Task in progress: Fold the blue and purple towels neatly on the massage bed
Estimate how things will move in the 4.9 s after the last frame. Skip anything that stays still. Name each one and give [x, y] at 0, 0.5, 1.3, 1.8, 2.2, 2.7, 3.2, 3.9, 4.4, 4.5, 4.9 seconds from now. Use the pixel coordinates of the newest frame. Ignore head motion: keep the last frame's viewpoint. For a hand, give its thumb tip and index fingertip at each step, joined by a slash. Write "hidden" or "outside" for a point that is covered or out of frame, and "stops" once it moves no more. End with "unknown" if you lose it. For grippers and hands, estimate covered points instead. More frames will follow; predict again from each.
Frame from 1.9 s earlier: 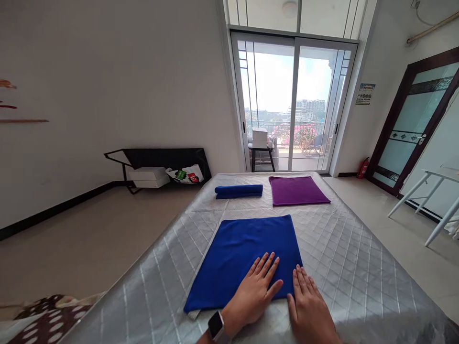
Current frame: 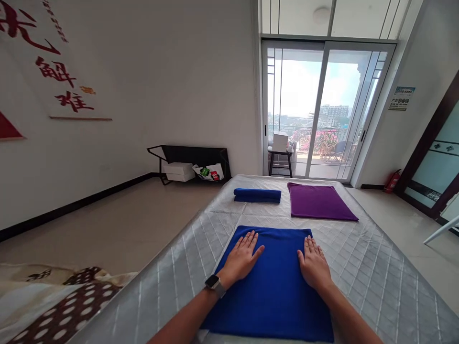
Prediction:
left hand: [262, 248]/[258, 234] [247, 243]/[241, 230] [301, 245]/[301, 235] [247, 235]/[244, 225] [250, 235]/[245, 225] [249, 236]/[246, 225] [296, 248]/[298, 236] [250, 238]/[244, 227] [283, 252]/[282, 238] [298, 262]/[296, 244] [255, 245]/[250, 232]
right hand: [299, 249]/[305, 237] [298, 239]/[303, 228] [300, 242]/[301, 229] [298, 239]/[303, 229] [298, 240]/[301, 229] [296, 241]/[302, 230] stops

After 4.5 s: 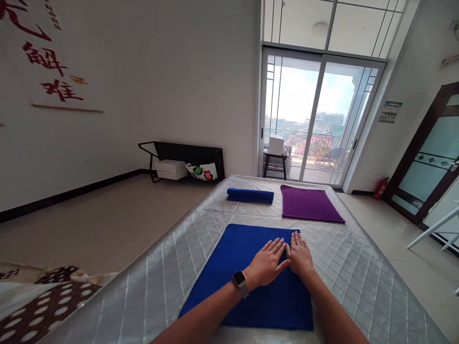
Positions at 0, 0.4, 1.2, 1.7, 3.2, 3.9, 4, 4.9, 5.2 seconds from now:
left hand: [286, 260]/[285, 243] [245, 244]/[241, 231] [238, 240]/[229, 228] [236, 240]/[230, 228] [235, 248]/[232, 235] [273, 270]/[279, 252] [268, 268]/[273, 252] [226, 278]/[228, 256] [228, 275]/[227, 253]
right hand: [286, 244]/[292, 233] [286, 243]/[291, 232] [287, 243]/[294, 233] [287, 249]/[293, 237] [280, 252]/[287, 240] stops

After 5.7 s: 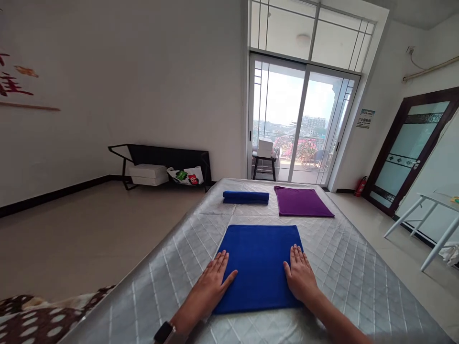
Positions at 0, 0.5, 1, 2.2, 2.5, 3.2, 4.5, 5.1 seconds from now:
left hand: [233, 272]/[229, 254] [257, 270]/[254, 250] [265, 280]/[263, 258] [246, 268]/[240, 249] [286, 234]/[282, 226] [243, 232]/[238, 225] [245, 232]/[238, 222] [271, 246]/[269, 235]
right hand: [285, 259]/[291, 245] [285, 262]/[290, 247] [285, 263]/[290, 248] [280, 230]/[286, 223] [282, 232]/[286, 223] [282, 230]/[287, 222] [281, 236]/[287, 228] [281, 237]/[287, 228]

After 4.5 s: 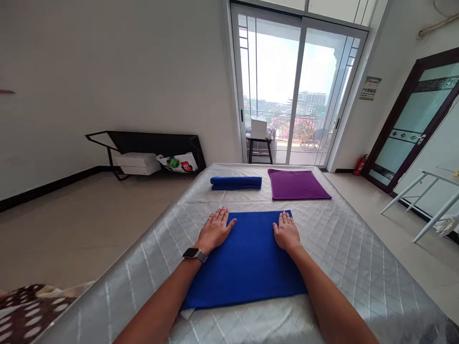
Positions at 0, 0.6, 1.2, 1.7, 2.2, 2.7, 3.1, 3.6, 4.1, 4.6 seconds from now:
left hand: [234, 220]/[228, 209] [263, 233]/[261, 221] [237, 229]/[228, 218] [236, 229]/[228, 218] [244, 230]/[238, 219] [258, 243]/[254, 228] [231, 241]/[222, 228] [233, 240]/[224, 226] [232, 239]/[223, 226] [234, 237]/[226, 225]

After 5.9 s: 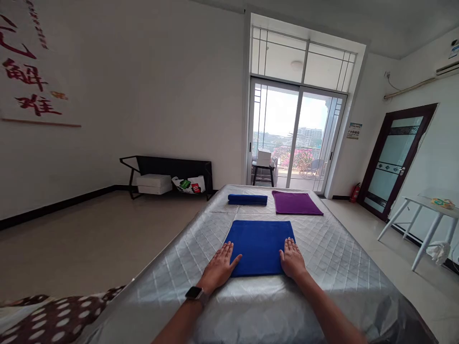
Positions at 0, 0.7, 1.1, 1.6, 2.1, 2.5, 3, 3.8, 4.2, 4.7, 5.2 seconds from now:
left hand: [240, 256]/[233, 244] [286, 255]/[283, 243] [253, 257]/[245, 245] [240, 263]/[232, 249] [239, 266]/[231, 251] [283, 241]/[280, 233] [246, 235]/[239, 228] [236, 241]/[234, 233] [259, 231]/[257, 225] [260, 230]/[257, 224] [245, 230]/[239, 223]
right hand: [281, 248]/[286, 238] [283, 254]/[285, 242] [281, 252]/[286, 241] [280, 251]/[286, 240] [278, 238]/[283, 230] [279, 241]/[283, 231] [278, 240]/[283, 231] [277, 224]/[281, 219] stops

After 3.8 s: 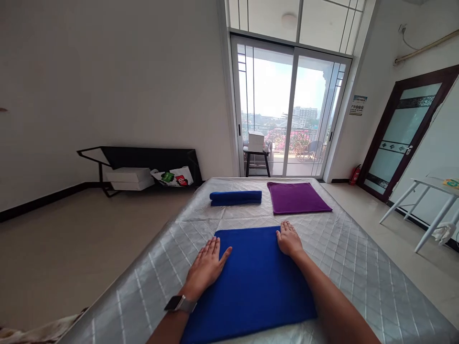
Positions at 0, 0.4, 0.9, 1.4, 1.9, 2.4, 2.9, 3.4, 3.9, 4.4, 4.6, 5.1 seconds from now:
flat blue square towel: [250, 274] [250, 274] [250, 274] [250, 274] [250, 274] [250, 274] [253, 271] [260, 278] [294, 342] [324, 303] [312, 241] [299, 180]
left hand: [224, 256]/[222, 244] [253, 243]/[251, 232] [255, 240]/[251, 229] [235, 241]/[227, 230] [230, 241]/[222, 232] [228, 264]/[227, 268] [192, 339]/[201, 327] [183, 338]/[196, 329] outside/[206, 331] [243, 244]/[254, 227] [269, 190]/[268, 191] [277, 185]/[277, 186]
right hand: [277, 231]/[282, 221] [277, 231]/[281, 221] [277, 231]/[281, 221] [278, 230]/[282, 221] [282, 235]/[279, 225] [316, 317]/[305, 314] [314, 306]/[310, 315] [328, 308]/[320, 300] [400, 311]/[384, 295] [406, 238]/[387, 226] [356, 190]/[348, 192] [330, 183]/[327, 182]

